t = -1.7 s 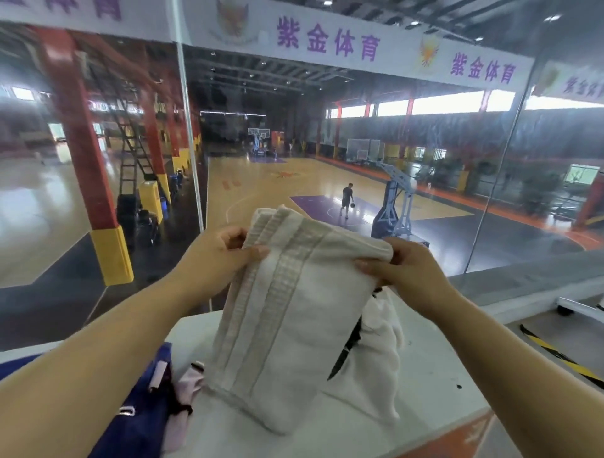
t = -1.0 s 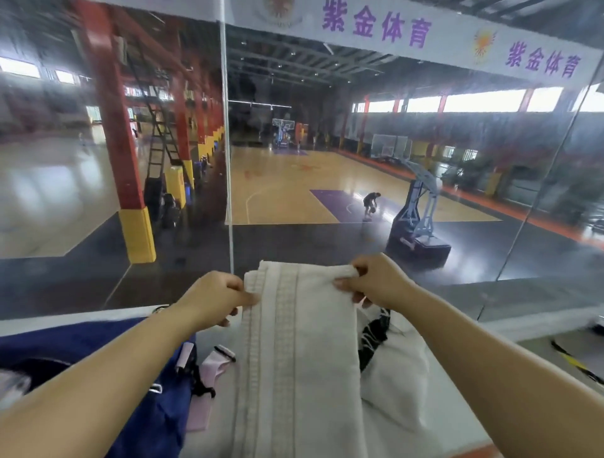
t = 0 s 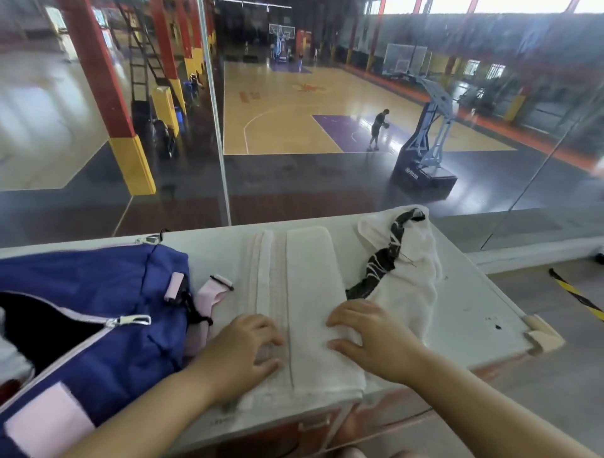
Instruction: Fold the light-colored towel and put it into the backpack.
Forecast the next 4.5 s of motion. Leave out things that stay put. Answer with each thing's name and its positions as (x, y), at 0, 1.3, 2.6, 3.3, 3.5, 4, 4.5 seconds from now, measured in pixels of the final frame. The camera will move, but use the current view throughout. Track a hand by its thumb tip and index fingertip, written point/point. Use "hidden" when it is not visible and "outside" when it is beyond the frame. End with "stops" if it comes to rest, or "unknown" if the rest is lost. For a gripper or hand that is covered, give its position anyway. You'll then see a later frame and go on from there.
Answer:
light beige towel: (297, 316) (295, 332) (291, 313) (296, 343) (296, 344) (305, 401) (300, 363)
left hand: (290, 357)/(289, 339) (257, 330)/(261, 315) (256, 396)/(268, 344) (259, 316)/(242, 325) (264, 321)/(249, 323) (268, 392)/(264, 371) (214, 378)/(223, 341)
right hand: (322, 343)/(324, 327) (335, 278)/(344, 286) (330, 359)/(321, 324) (323, 313)/(338, 307) (321, 316)/(331, 305) (338, 388)/(348, 375) (328, 356)/(346, 330)

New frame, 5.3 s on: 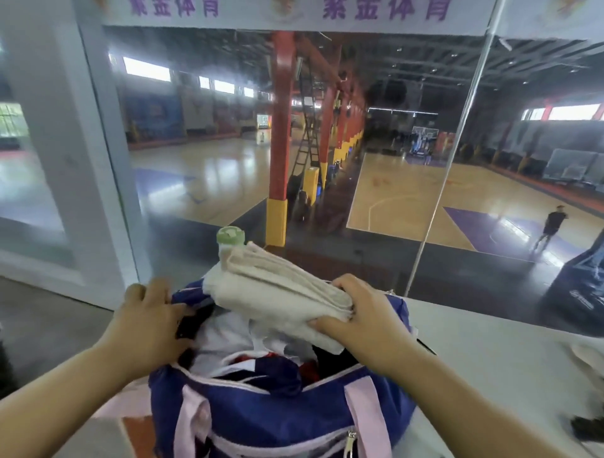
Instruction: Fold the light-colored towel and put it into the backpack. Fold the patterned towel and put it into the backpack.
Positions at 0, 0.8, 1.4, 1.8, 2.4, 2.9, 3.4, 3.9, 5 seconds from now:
light beige towel: (278, 295) (233, 334) (242, 326) (253, 337) (343, 340) stops
white towel with black patterned stripe: (590, 397) (590, 397) (590, 397) (590, 397) (590, 397) (593, 419) outside outside (517, 422)
navy bag with pink straps: (283, 392) (295, 374) (296, 369) (315, 332) stops
left hand: (178, 359)/(178, 335) (185, 326)/(213, 297) (201, 313)/(214, 265) (249, 301)/(256, 280) (535, 392)/(528, 373) outside outside (590, 404)/(603, 413) (498, 319)/(487, 315)
right hand: (314, 315)/(328, 303) (253, 338)/(258, 307) (220, 368)/(209, 325) (272, 358)/(263, 338) outside/(597, 405) outside outside outside outside

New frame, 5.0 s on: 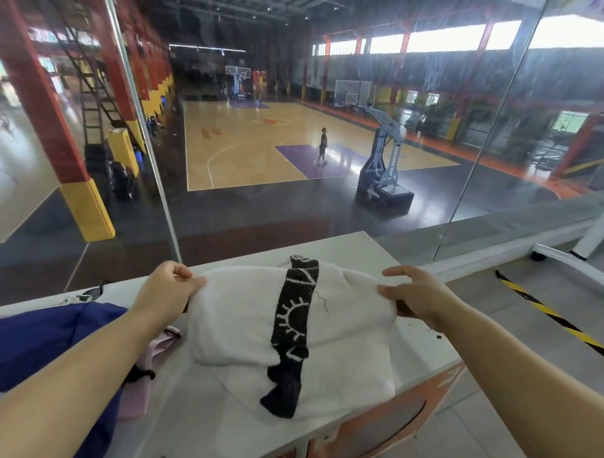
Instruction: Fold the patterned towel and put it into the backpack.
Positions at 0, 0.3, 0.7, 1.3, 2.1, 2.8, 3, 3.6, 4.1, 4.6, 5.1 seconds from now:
white towel with black patterned stripe: (293, 332) (289, 306) (277, 227) (264, 265) (266, 247) (278, 247) (280, 247) (289, 278) (287, 175) (295, 343) (301, 365)
left hand: (206, 276)/(193, 277) (176, 228)/(182, 225) (82, 110)/(89, 91) (9, 122)/(34, 122) outside/(29, 107) outside outside (17, 111)/outside (105, 83)/(86, 71) (157, 441)/(158, 429) (175, 361)/(177, 362)
right hand: (376, 291)/(380, 278) (399, 240)/(393, 225) (426, 127)/(428, 94) (417, 133)/(425, 121) (439, 140)/(424, 121) (451, 141)/(444, 125) (466, 141)/(461, 115) (488, 121)/(502, 121) (433, 110)/(445, 102) (424, 376)/(426, 376) (406, 346)/(411, 350)

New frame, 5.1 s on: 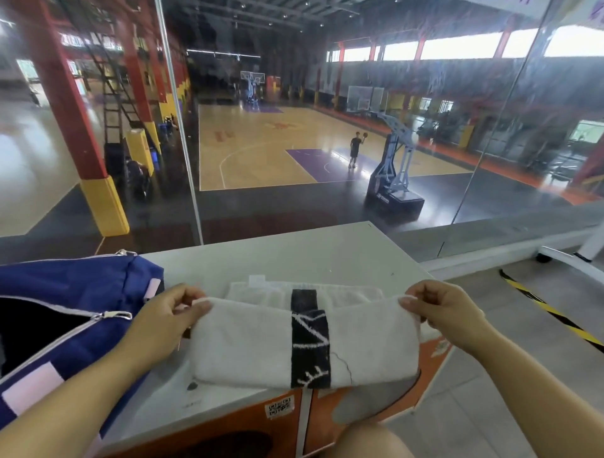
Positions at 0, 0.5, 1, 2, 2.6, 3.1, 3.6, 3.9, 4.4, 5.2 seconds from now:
white towel with black patterned stripe: (308, 340) (309, 313) (308, 311) (296, 303) (295, 301) (303, 295) (306, 298) (304, 296) (305, 304) (307, 315)
left hand: (209, 300)/(211, 300) (237, 262)/(236, 265) (272, 291)/(277, 284) (273, 330)/(279, 328) (276, 389)/(285, 329) (279, 288)/(281, 284) (282, 280)/(271, 290) (287, 290)/(284, 285) (285, 320)/(287, 303) (287, 306)/(281, 307)
right hand: (400, 300)/(404, 305) (375, 272)/(378, 276) (330, 301)/(334, 300) (335, 344)/(308, 321) (320, 335)/(314, 325) (336, 265)/(329, 282) (329, 278)/(342, 289) (312, 293)/(321, 281) (322, 321)/(324, 293) (318, 304)/(343, 309)

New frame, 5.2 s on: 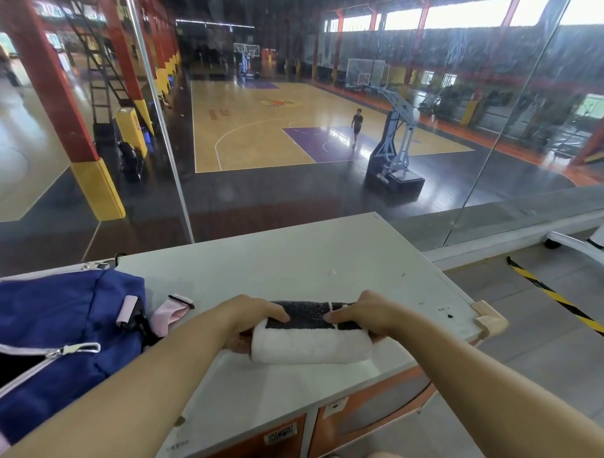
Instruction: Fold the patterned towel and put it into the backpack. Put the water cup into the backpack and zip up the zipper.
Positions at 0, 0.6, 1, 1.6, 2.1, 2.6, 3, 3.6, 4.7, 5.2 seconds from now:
white towel with black patterned stripe: (310, 332) (306, 356) (279, 325) (4, 368) outside outside outside outside outside outside
navy bag with pink straps: (61, 340) (61, 340) (61, 340) outside outside outside outside outside outside outside
left hand: (287, 324)/(280, 322) (279, 395)/(277, 329) (118, 388)/(119, 361) outside outside outside outside outside outside outside
right hand: (322, 319)/(351, 324) (342, 389)/(341, 332) (285, 345)/(291, 313) outside outside outside outside outside outside outside

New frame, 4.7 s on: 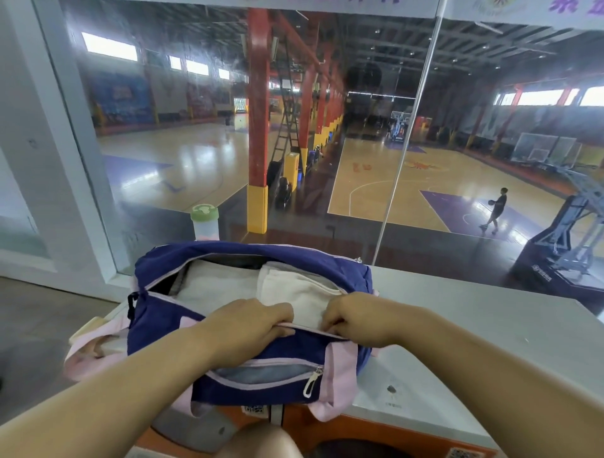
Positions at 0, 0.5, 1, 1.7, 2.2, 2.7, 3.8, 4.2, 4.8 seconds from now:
navy bag with pink straps: (250, 326) (247, 308) (218, 269) (218, 269) (239, 282) (246, 301) (238, 297) (249, 298) (244, 315)
clear water cup with green lid: (205, 223) (205, 223) (205, 223) (201, 222) (242, 207) (234, 206) (214, 249) (210, 234) (228, 235)
left hand: (295, 325)/(292, 328) (232, 251)/(221, 248) (168, 231)/(153, 227) (177, 234)/(166, 236) (205, 245)/(189, 244) (191, 246)/(215, 239) (183, 252)/(201, 211) (225, 241)/(228, 230) (282, 262)/(300, 251)
right hand: (329, 324)/(318, 333) (286, 250)/(284, 246) (226, 214)/(230, 210) (199, 229)/(197, 207) (240, 218)/(242, 186) (242, 220)/(252, 181) (227, 258)/(214, 252) (264, 243)/(260, 241) (352, 299)/(350, 280)

